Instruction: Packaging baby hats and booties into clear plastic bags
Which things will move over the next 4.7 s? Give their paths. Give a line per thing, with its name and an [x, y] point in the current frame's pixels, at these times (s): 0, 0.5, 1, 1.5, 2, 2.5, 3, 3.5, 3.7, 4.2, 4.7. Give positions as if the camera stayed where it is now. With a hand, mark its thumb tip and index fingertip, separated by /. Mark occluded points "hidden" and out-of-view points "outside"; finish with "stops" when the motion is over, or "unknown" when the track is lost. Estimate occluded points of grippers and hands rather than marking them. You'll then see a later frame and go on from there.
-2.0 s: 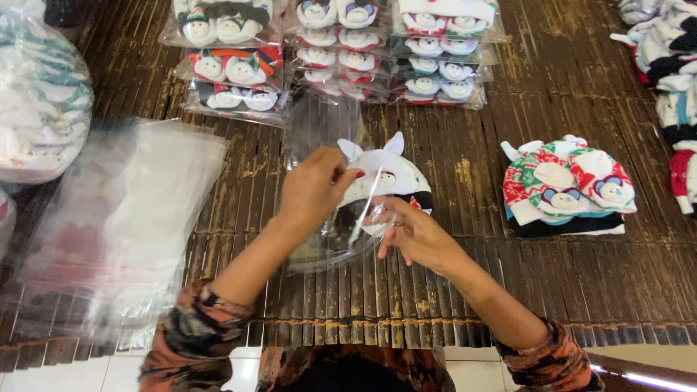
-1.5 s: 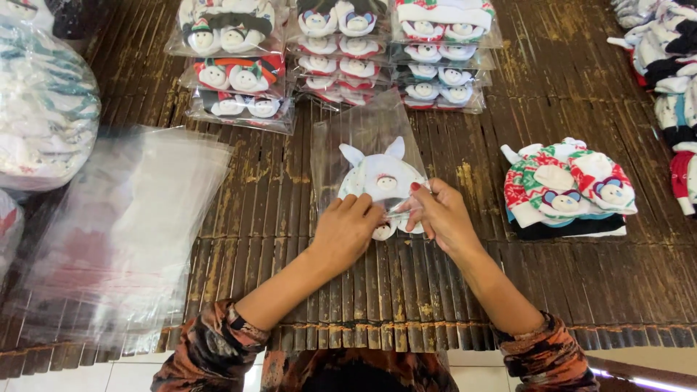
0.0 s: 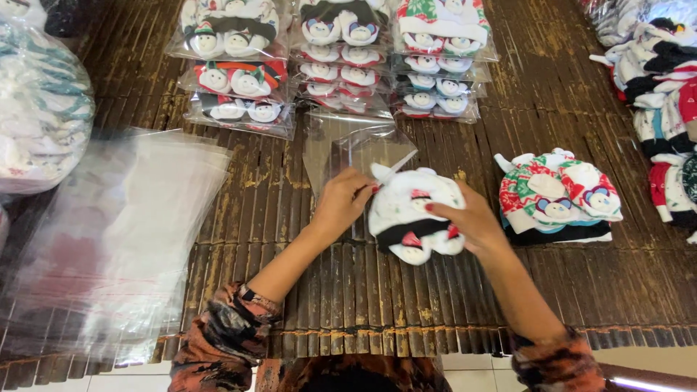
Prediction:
white eared hat set with black brim and booties: [416, 213] [474, 239] [399, 244] [411, 240] [418, 239] [416, 234] [414, 230] [409, 232] [408, 232] [407, 233] [404, 223]
clear plastic bag: [351, 158] [351, 175] [351, 172] [357, 172] [359, 170] [366, 160] [352, 156] [350, 175] [350, 175] [347, 178] [358, 198]
left hand: [373, 189]/[373, 189] [382, 213]/[392, 212] [385, 206]/[385, 211] [385, 198]/[399, 186] [395, 195]/[401, 185] [422, 207]/[424, 203] [421, 210]/[426, 206] [395, 232]/[394, 189] [394, 233]/[392, 199] [398, 222]/[406, 199] [424, 240]/[432, 206]
right hand: [423, 209]/[434, 191] [489, 242]/[496, 186] [408, 229]/[399, 210] [386, 241]/[376, 219] [380, 234]/[389, 202] [388, 239]/[394, 211] [387, 243]/[389, 230] [439, 229]/[449, 215] [429, 224]/[441, 215] [409, 234]/[421, 217] [423, 221]/[428, 215]

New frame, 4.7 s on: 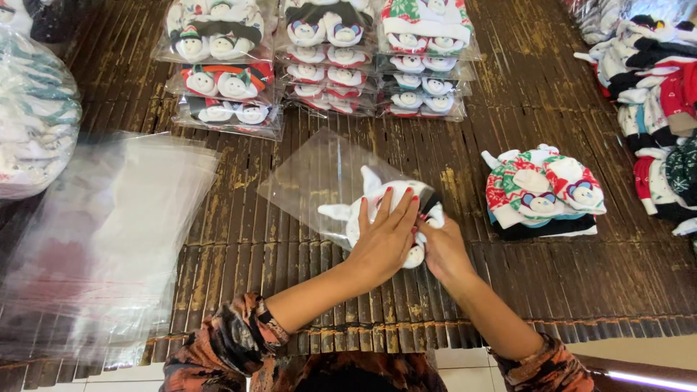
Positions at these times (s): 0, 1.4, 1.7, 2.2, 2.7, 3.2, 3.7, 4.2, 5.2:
white eared hat set with black brim and booties: [388, 216] [385, 205] [380, 195] [368, 184] [366, 188] [368, 189] [368, 191] [370, 179] [369, 184]
clear plastic bag: [344, 194] [359, 184] [370, 184] [373, 189] [372, 194] [371, 198] [371, 203] [372, 191] [369, 184]
left hand: [408, 233]/[416, 200] [421, 225]/[426, 197] [440, 239]/[442, 207] [436, 245]/[440, 215] [411, 258]/[419, 246] [342, 216]/[320, 183] [325, 212]/[307, 184] [326, 210]/[309, 177] [338, 188]/[309, 162]
right hand: [409, 215]/[413, 209] [414, 212]/[411, 204] [398, 214]/[402, 197] [384, 213]/[381, 186] [435, 294]/[423, 293] [426, 200]/[425, 204] [430, 215]/[428, 226] [432, 203]/[430, 210] [425, 194]/[430, 190]

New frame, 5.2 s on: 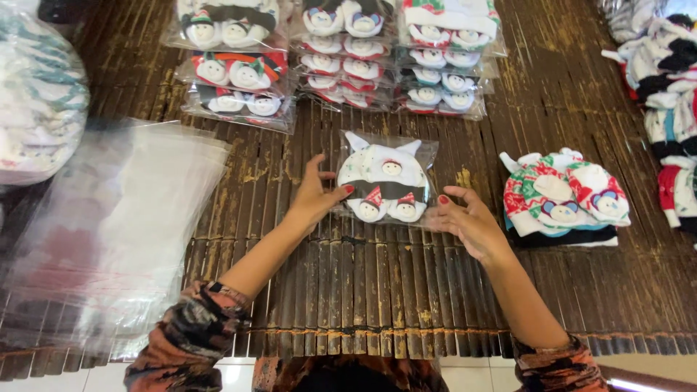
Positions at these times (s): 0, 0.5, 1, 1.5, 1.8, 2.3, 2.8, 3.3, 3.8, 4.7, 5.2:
white eared hat set with black brim and booties: [383, 182] [355, 169] outside outside outside outside outside outside outside outside hidden
clear plastic bag: [383, 182] [355, 169] outside outside outside outside outside outside outside outside hidden
stack of bagged hat and bootie sets: [231, 64] [231, 64] [231, 64] [231, 64] [231, 64] [231, 67] [230, 61] [234, 23] outside outside outside
left hand: [352, 185]/[322, 158] [336, 191]/[331, 161] outside outside outside [249, 118]/[253, 115] [240, 96]/[240, 95] [243, 51]/[236, 58] [258, 30]/[248, 24] [270, 45]/[260, 48] [301, 86]/[307, 84]
right hand: [442, 195]/[446, 190] [425, 200]/[425, 179] [311, 13]/outside outside outside [206, 4]/outside [215, 7]/outside outside outside outside [578, 180]/[583, 139]

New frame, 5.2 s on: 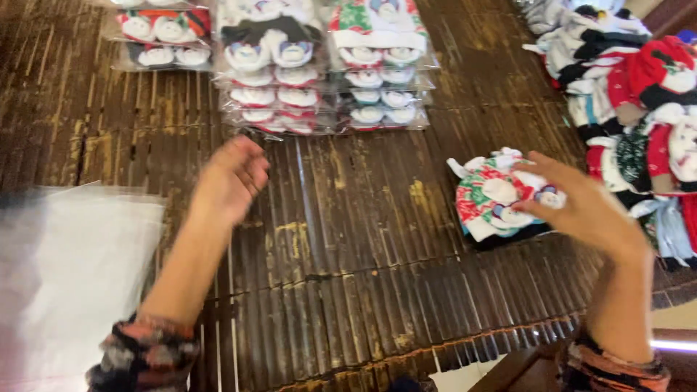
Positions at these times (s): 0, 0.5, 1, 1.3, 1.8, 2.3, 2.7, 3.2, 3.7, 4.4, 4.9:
red, green and white patterned baby hat: [501, 196] [493, 179] [473, 153] [358, 228] [344, 217] [343, 209] [343, 207] [340, 198] [347, 207] [354, 210] [353, 210]
red-green bootie with bear face: [503, 201] [491, 197] [477, 165] [344, 247] [334, 238] [327, 228] [363, 196] [402, 194] [345, 247] [352, 258] [349, 266]
red-green bootie with bear face: [541, 188] [529, 182] [450, 213] [380, 241] [376, 234] [398, 222] [414, 234] stops
left hand: [242, 149]/[248, 145] [348, 241]/[357, 239] [343, 230]/[360, 231] [334, 229]/[315, 201] [319, 230]/[304, 190] [302, 216]/[288, 184] [334, 239]/[320, 234] [327, 224]/[326, 222] [345, 235]/[347, 228] [329, 239]/[329, 210] [335, 233]/[337, 215]
right hand: [517, 210]/[515, 169] [504, 206]/[498, 190] [489, 168]/[503, 159] [341, 291]/[336, 255] [377, 225]/[382, 215] [390, 205]/[393, 189] [372, 203]/[368, 195] [405, 207]/[407, 197] [347, 242]/[347, 236] [353, 257]/[353, 237] [353, 270]/[346, 250]

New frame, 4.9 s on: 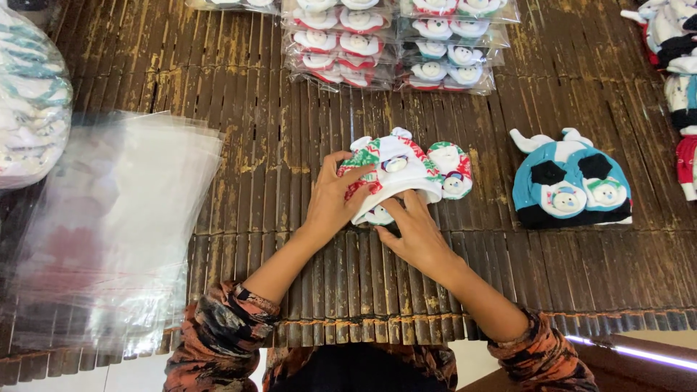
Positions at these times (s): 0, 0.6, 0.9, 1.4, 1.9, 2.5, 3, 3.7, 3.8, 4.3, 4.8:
red-green bootie with bear face: [377, 211] [373, 220] [374, 219] [376, 223] [389, 228] [389, 228] [389, 228] [389, 228] [389, 228] [389, 228] [379, 223]
red-green bootie with bear face: [449, 170] [449, 170] [449, 170] [449, 170] [455, 166] [424, 222] [418, 215] [421, 221] stops
left hand: [368, 186]/[373, 168] [374, 185]/[371, 167] [368, 180]/[368, 162] [368, 184]/[361, 157] [398, 214]/[398, 194] [398, 190]/[397, 186] [408, 199]/[404, 197] [394, 213]/[413, 202] [391, 209]/[410, 202] [390, 211]/[409, 199] [371, 216]/[376, 200]
right hand: [380, 224]/[376, 202] [383, 235]/[373, 218] [381, 227]/[376, 212] [378, 243]/[375, 220] [461, 196]/[445, 172] [421, 241]/[402, 231] [412, 221]/[403, 205] [417, 233]/[416, 215] [422, 229]/[417, 216] [434, 229]/[423, 226] [391, 235]/[385, 223]

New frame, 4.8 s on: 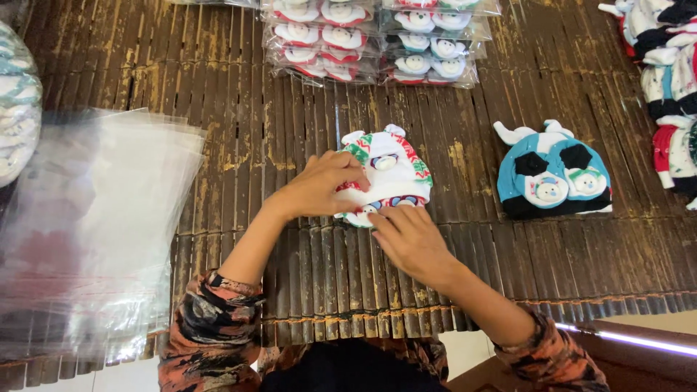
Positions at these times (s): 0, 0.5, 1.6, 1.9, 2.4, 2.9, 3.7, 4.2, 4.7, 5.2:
red, green and white patterned baby hat: [381, 171] [383, 176] [377, 176] [377, 176] [377, 176] [377, 176] [377, 176] [377, 173] [412, 193] [447, 224]
red-green bootie with bear face: [363, 215] [357, 220] [364, 220] [364, 220] [364, 220] [364, 220] [364, 220] [366, 217] [410, 243] [446, 291]
red-green bootie with bear face: [405, 204] [405, 204] [405, 204] [405, 204] [405, 204] [405, 204] [405, 204] [404, 204] [451, 229] [491, 262]
clear plastic bag: hidden hidden [111, 217] [108, 221] [251, 174] [323, 164] [329, 154] [326, 143] [331, 147] [357, 165]
left hand: [356, 209]/[361, 193] [348, 212]/[353, 199] [150, 196]/[120, 162] [126, 214]/[117, 211] [243, 154]/[241, 157] [399, 261]/[381, 185] [334, 190]/[339, 190] [359, 180]/[354, 182] [360, 169]/[378, 153] [394, 198]/[403, 197]
right hand: [376, 227]/[370, 216] [374, 225]/[361, 216] [446, 203]/[440, 189] [437, 204]/[430, 192] [384, 229]/[373, 195] [393, 187]/[388, 188] [417, 165]/[414, 164] [402, 156]/[405, 166] [432, 195]/[440, 167] [475, 221]/[480, 187]

